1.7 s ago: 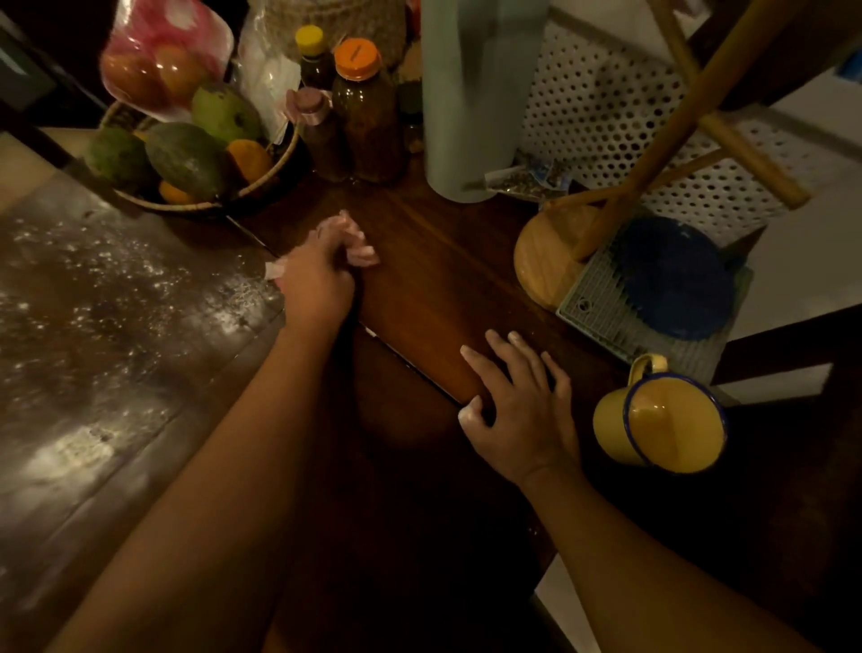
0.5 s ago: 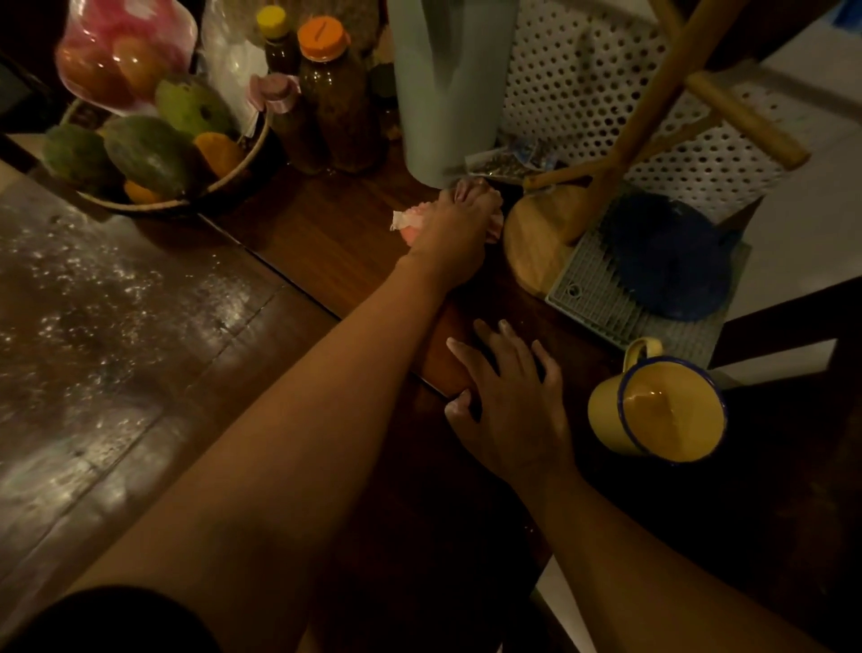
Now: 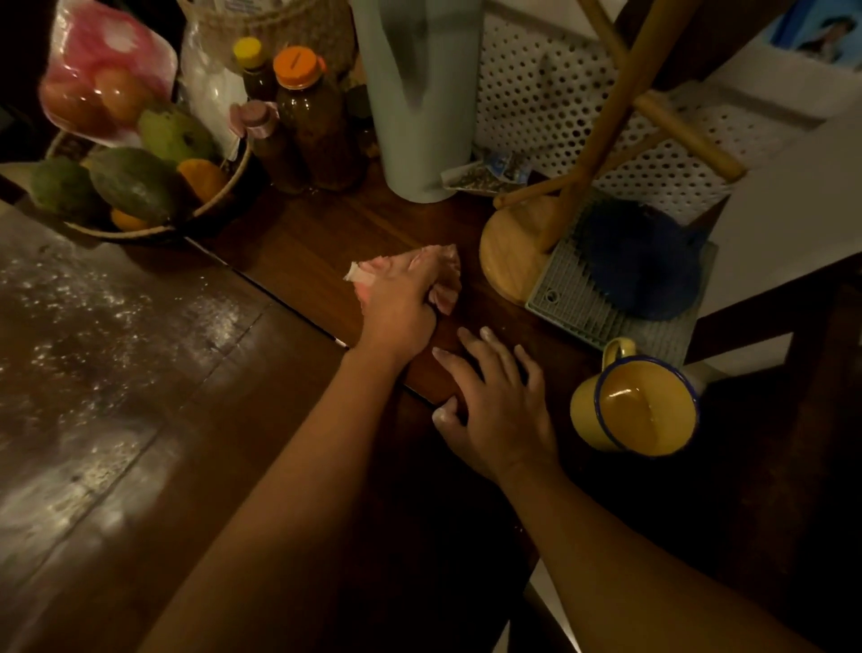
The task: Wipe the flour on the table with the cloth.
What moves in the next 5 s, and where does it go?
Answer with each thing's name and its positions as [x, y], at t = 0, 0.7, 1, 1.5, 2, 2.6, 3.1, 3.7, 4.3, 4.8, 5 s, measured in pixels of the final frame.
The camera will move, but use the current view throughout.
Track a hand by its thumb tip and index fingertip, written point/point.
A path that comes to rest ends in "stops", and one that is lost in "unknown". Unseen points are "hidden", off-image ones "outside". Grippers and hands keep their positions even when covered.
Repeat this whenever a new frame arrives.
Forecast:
pink cloth: [411, 273] [486, 391] [433, 433] [417, 546] outside outside outside outside outside outside outside
left hand: [422, 299]/[448, 268] [498, 443]/[525, 434] [457, 469]/[494, 449] [416, 584]/[438, 605] outside outside outside outside outside outside outside
right hand: [452, 406]/[443, 354] outside/[519, 588] outside outside outside outside outside outside outside outside outside

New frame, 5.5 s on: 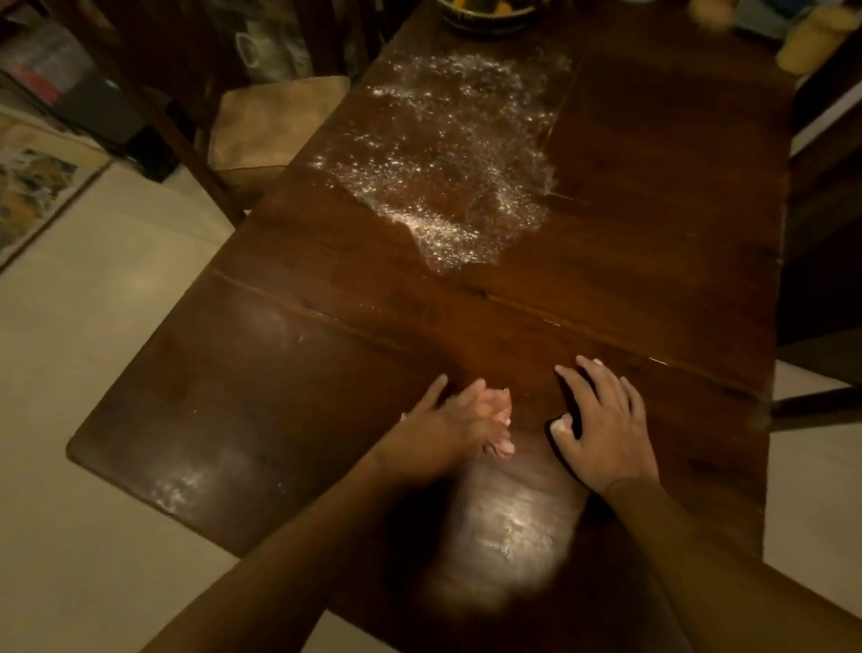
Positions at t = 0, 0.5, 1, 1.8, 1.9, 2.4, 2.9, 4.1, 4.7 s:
pink cloth: [482, 417] [454, 411] [330, 377] [155, 344] [180, 311] [269, 292] [314, 301] [232, 394] [254, 397]
left hand: [464, 437]/[506, 412] [444, 437]/[471, 457] [316, 396]/[360, 381] [150, 363]/[172, 340] [157, 330]/[187, 302] [264, 302]/[304, 285] [303, 312]/[318, 327] [218, 390]/[210, 434] [239, 400]/[252, 429]
right hand: [565, 417]/[564, 369] [576, 407]/[575, 364] [539, 399]/[562, 363] [319, 384]/[336, 344] [322, 384]/[337, 344] [327, 380]/[342, 341] [380, 365]/[418, 344] [340, 476]/[383, 453] [291, 526]/[345, 515]

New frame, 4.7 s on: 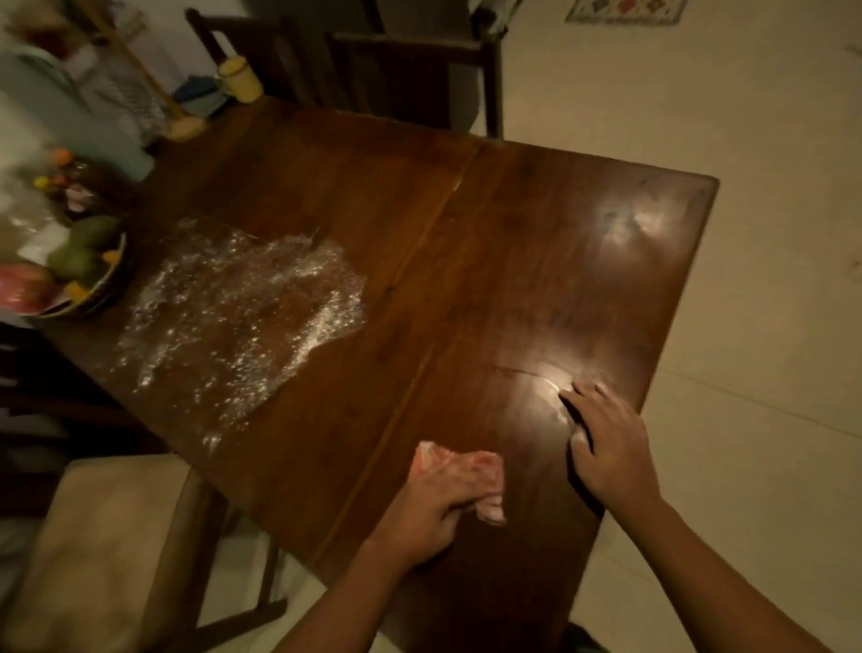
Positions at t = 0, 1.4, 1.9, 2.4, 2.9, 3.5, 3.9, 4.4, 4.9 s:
pink cloth: [462, 478] [269, 219] [297, 222] [292, 239] [318, 266] [270, 283] [262, 324] [264, 360] [280, 330]
left hand: [464, 498]/[493, 475] [276, 219]/[279, 207] [303, 222]/[307, 206] [293, 246]/[300, 224] [310, 278]/[326, 257] [264, 296]/[275, 273] [258, 335]/[274, 315] [266, 379]/[275, 383] [278, 343]/[297, 321]
right hand: [576, 431]/[564, 394] [376, 339]/[388, 307] [380, 336]/[387, 307] [382, 335]/[388, 307] [382, 333]/[389, 306] [384, 334]/[388, 305] [383, 334]/[389, 304] [383, 334]/[388, 304] [353, 335]/[383, 305]

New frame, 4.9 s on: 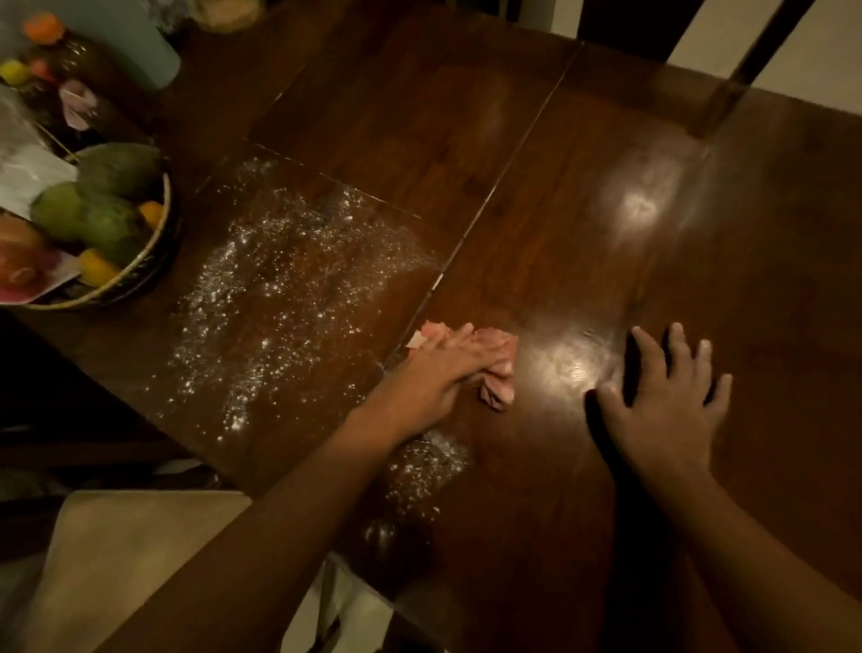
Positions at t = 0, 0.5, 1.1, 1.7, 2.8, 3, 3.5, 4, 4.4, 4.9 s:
pink cloth: [471, 358] [364, 150] [278, 178] [350, 204] [387, 220] [387, 273] [238, 189] [234, 196] [295, 256] [222, 267]
left hand: [464, 377]/[505, 348] [355, 158]/[382, 136] [282, 198]/[292, 163] [349, 228]/[369, 194] [395, 235]/[414, 212] [368, 284]/[401, 277] [219, 210]/[233, 173] [222, 213]/[238, 182] [277, 271]/[308, 260] [218, 294]/[235, 256]
right hand: [609, 381]/[638, 333] [484, 339]/[530, 301] [454, 349]/[462, 299] [461, 341]/[461, 299] [464, 341]/[461, 298] [463, 338]/[461, 298] [469, 334]/[464, 295] stops

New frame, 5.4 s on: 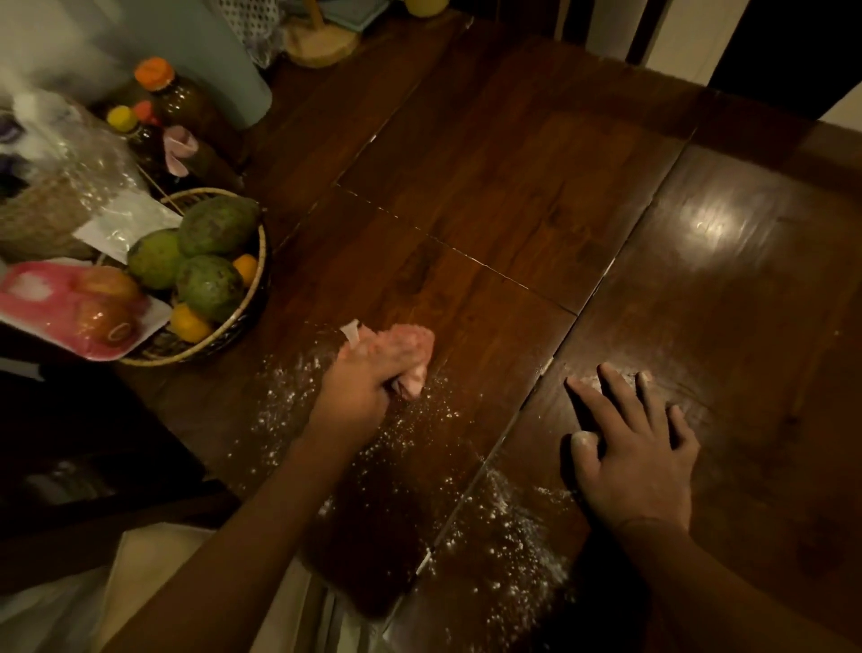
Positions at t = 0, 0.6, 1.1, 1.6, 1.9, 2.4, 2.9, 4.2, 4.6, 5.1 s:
pink cloth: [393, 354] [415, 361] [476, 434] [480, 419] [472, 403] [503, 508] [521, 566] [384, 504] [433, 514] [303, 324]
left hand: [385, 378]/[419, 353] [399, 388]/[437, 361] [457, 458]/[496, 445] [476, 439]/[512, 401] [475, 423]/[489, 385] [489, 523]/[521, 516] [516, 597]/[543, 587] [393, 517]/[394, 484] [430, 541]/[458, 507] [300, 344]/[328, 307]
right hand: [587, 430]/[578, 378] [581, 429]/[576, 377] [582, 428]/[576, 376] [579, 424]/[577, 378] [579, 424]/[576, 378] [600, 433]/[580, 383] [589, 432]/[578, 386] [569, 553]/[552, 479] [548, 531]/[537, 463] [497, 475]/[498, 423]

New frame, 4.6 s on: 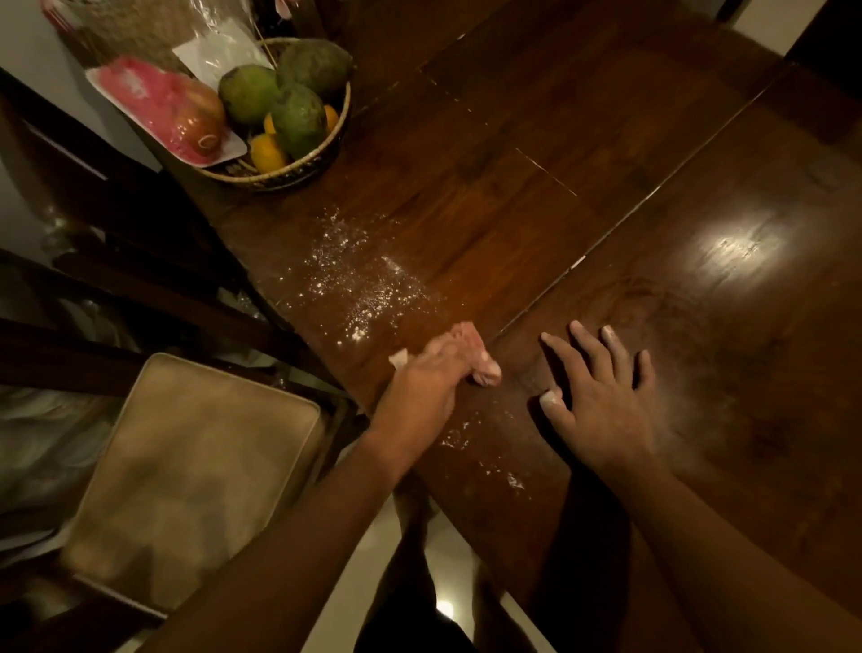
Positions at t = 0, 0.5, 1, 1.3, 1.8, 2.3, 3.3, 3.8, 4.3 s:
pink cloth: [455, 354] [370, 181] [267, 219] [248, 214] [226, 200] [227, 205] [417, 217] [298, 265] [299, 223]
left hand: [447, 376]/[478, 352] [364, 198]/[394, 172] [265, 225]/[272, 217] [240, 226]/[254, 212] [211, 215]/[214, 205] [208, 225]/[223, 203] [404, 242]/[438, 213] [298, 283]/[300, 256] [299, 224]/[297, 199]
right hand: [549, 386]/[552, 335] [515, 337]/[524, 299] [514, 338]/[526, 298] [500, 341]/[520, 292] [506, 339]/[519, 292] stops

